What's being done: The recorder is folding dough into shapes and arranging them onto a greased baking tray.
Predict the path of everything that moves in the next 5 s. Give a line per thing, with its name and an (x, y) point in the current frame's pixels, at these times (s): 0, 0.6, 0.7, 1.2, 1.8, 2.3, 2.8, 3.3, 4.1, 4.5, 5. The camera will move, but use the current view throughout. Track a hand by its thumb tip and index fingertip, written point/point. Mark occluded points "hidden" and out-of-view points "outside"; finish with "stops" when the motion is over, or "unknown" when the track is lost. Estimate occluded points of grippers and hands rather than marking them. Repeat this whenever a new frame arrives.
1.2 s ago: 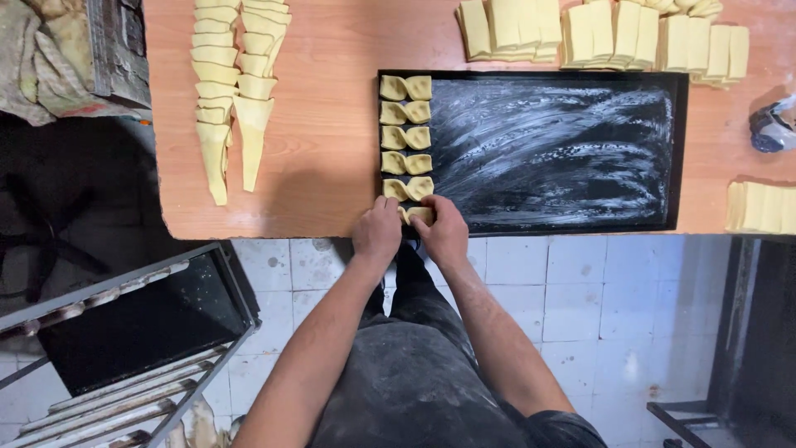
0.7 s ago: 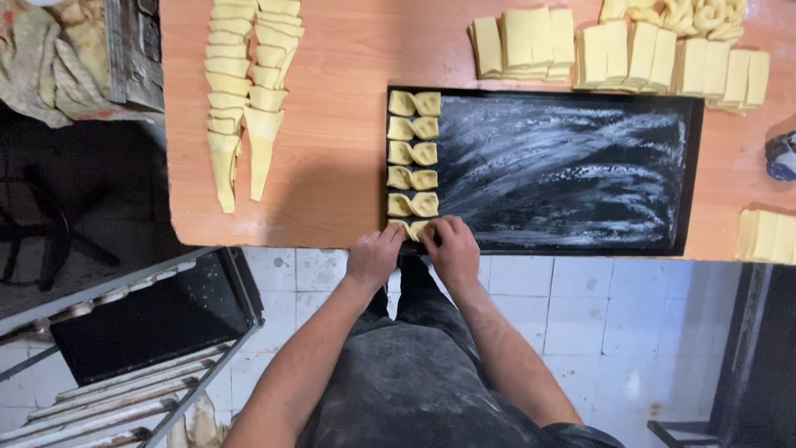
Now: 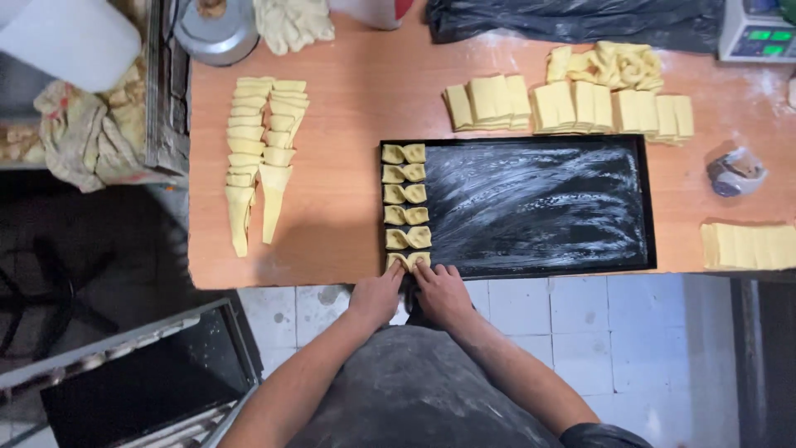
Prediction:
twisted bow-shaped dough piece: (408, 261) (391, 268) stops
folded dough strip: hidden hidden hidden hidden outside (794, 228) (627, 215) (567, 235) (581, 215) (573, 213) (610, 221)
small stack of dough rectangles: hidden hidden hidden outside outside (783, 233) (607, 221) (586, 223) stops
left hand: (397, 290)/(399, 266) (341, 280)/(338, 272) (346, 277)/(342, 269) (437, 245)/(440, 241) (539, 247)/(534, 229) (583, 271)/(574, 258) (576, 258)/(569, 245) (560, 241)/(557, 230) (512, 214)/(515, 210) (549, 218)/(548, 212) (569, 229)/(583, 214)
right hand: (419, 291)/(417, 268) (445, 104)/(446, 93) (431, 81)/(425, 63) (500, 252)/(494, 232) outside (788, 232)/(792, 246) (639, 216)/(642, 203) (579, 241)/(573, 225) (638, 220)/(620, 213) (597, 251)/(588, 236) (612, 220)/(603, 215)

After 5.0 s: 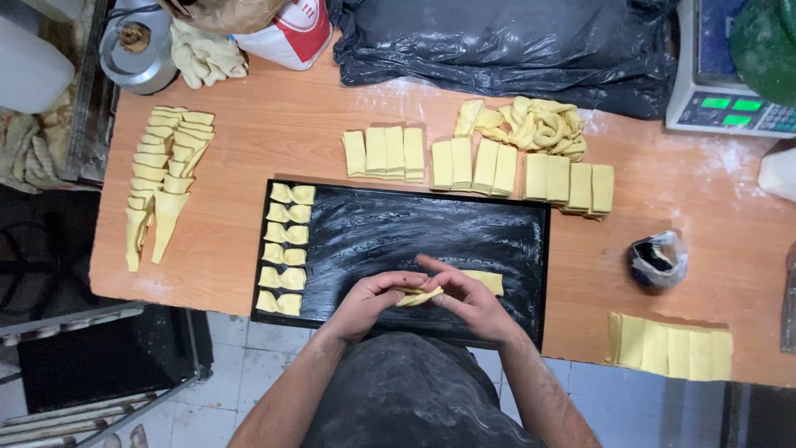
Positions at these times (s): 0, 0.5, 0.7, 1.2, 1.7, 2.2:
folded dough strip: (419, 296) (380, 284) (351, 268) (326, 188) (332, 172) (343, 184)
left hand: (402, 294)/(420, 281) (368, 294)/(385, 275) (345, 270)/(359, 252) (326, 198)/(326, 186) (327, 183)/(326, 174) (349, 248)/(353, 229)
right hand: (436, 293)/(428, 286) (399, 297)/(396, 292) (378, 279)/(374, 271) (352, 201)/(352, 189) (356, 184)/(354, 176) (480, 273)/(492, 255)

